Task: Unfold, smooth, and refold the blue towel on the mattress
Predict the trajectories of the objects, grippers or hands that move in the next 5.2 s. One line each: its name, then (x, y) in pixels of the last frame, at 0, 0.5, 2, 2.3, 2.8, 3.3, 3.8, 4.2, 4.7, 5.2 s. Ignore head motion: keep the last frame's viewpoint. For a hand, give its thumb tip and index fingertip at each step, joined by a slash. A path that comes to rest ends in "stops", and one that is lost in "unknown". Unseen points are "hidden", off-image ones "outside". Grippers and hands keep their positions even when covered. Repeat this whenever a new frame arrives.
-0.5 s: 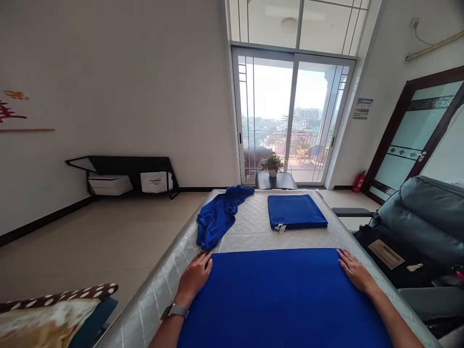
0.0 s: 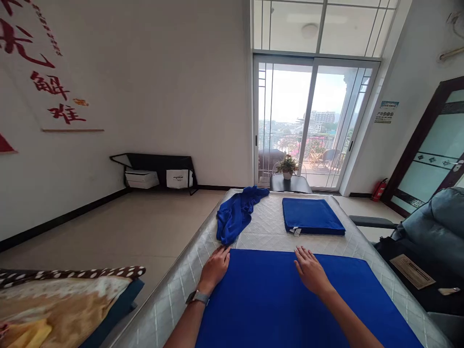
right hand: (296, 262)/(294, 250) (237, 272)/(240, 255) (334, 261)/(333, 251) (252, 270)/(249, 258) (229, 270)/(230, 254) (252, 264)/(254, 251) (283, 262)/(285, 249) (310, 262)/(311, 250) (340, 264)/(340, 253) (353, 265)/(353, 255)

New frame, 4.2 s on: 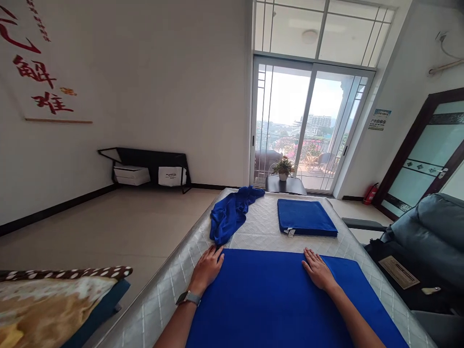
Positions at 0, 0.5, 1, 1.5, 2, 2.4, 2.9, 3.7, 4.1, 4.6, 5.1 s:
right hand: (303, 263)/(304, 250) (332, 265)/(332, 254) (344, 266)/(345, 256) (288, 267)/(290, 252) (207, 310)/(217, 282) (230, 307)/(238, 281) (294, 301)/(300, 280) (368, 307)/(372, 290) (282, 279)/(282, 262) (260, 270)/(264, 254) (334, 266)/(335, 258)

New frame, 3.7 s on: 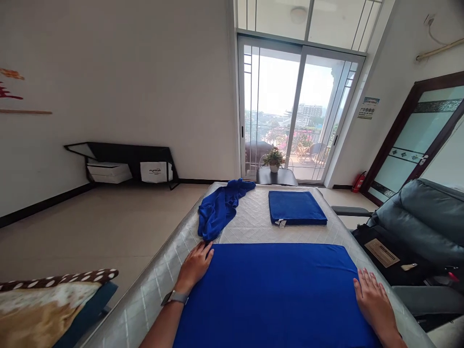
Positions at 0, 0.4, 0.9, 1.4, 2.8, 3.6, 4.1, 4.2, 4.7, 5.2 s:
large flat blue towel: (281, 289) (280, 289) (279, 286) (278, 284) (284, 280) (284, 279) (285, 280) (285, 280) (283, 284) (283, 286)
right hand: (354, 287)/(357, 271) (272, 269)/(273, 252) (250, 262)/(254, 247) (323, 252)/(325, 244) (211, 269)/(213, 253) (214, 262)/(219, 246) (229, 256)/(233, 242) (234, 255)/(239, 241) (261, 251)/(265, 238) (287, 250)/(291, 238)

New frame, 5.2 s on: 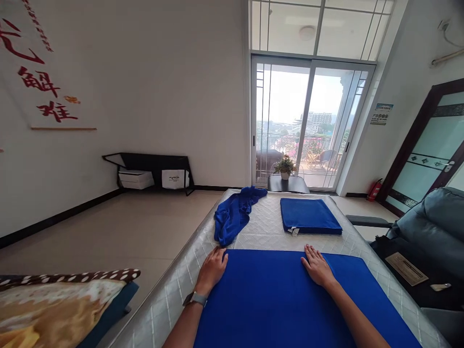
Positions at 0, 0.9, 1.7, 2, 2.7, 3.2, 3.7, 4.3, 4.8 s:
right hand: (302, 259)/(305, 247) (351, 262)/(347, 252) (218, 308)/(225, 277) (207, 317)/(218, 284) (274, 302)/(282, 278) (330, 306)/(335, 285) (378, 314)/(378, 293) (319, 292)/(320, 278) (238, 268)/(244, 252)

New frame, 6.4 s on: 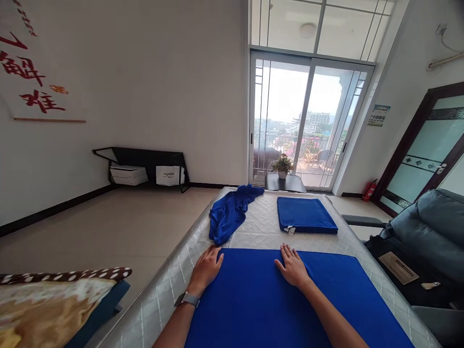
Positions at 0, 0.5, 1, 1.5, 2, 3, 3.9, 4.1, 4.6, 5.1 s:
right hand: (276, 260)/(281, 246) (307, 259)/(310, 247) (340, 260)/(340, 252) (345, 261)/(344, 251) (265, 276)/(266, 258) (315, 265)/(319, 252) (297, 265)/(299, 251) (248, 287)/(251, 264) (211, 313)/(222, 281) (243, 303)/(252, 276)

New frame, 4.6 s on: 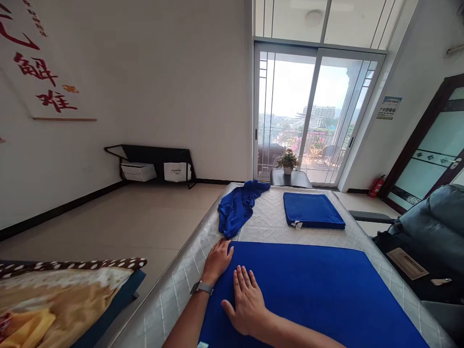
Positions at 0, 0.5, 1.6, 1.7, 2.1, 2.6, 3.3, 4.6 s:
right hand: (225, 301)/(234, 272) (255, 293)/(263, 268) (376, 308)/(375, 290) (381, 310)/(379, 292) (352, 296)/(353, 280) (238, 281)/(244, 261) (233, 258)/(239, 244) (250, 250)/(254, 238)

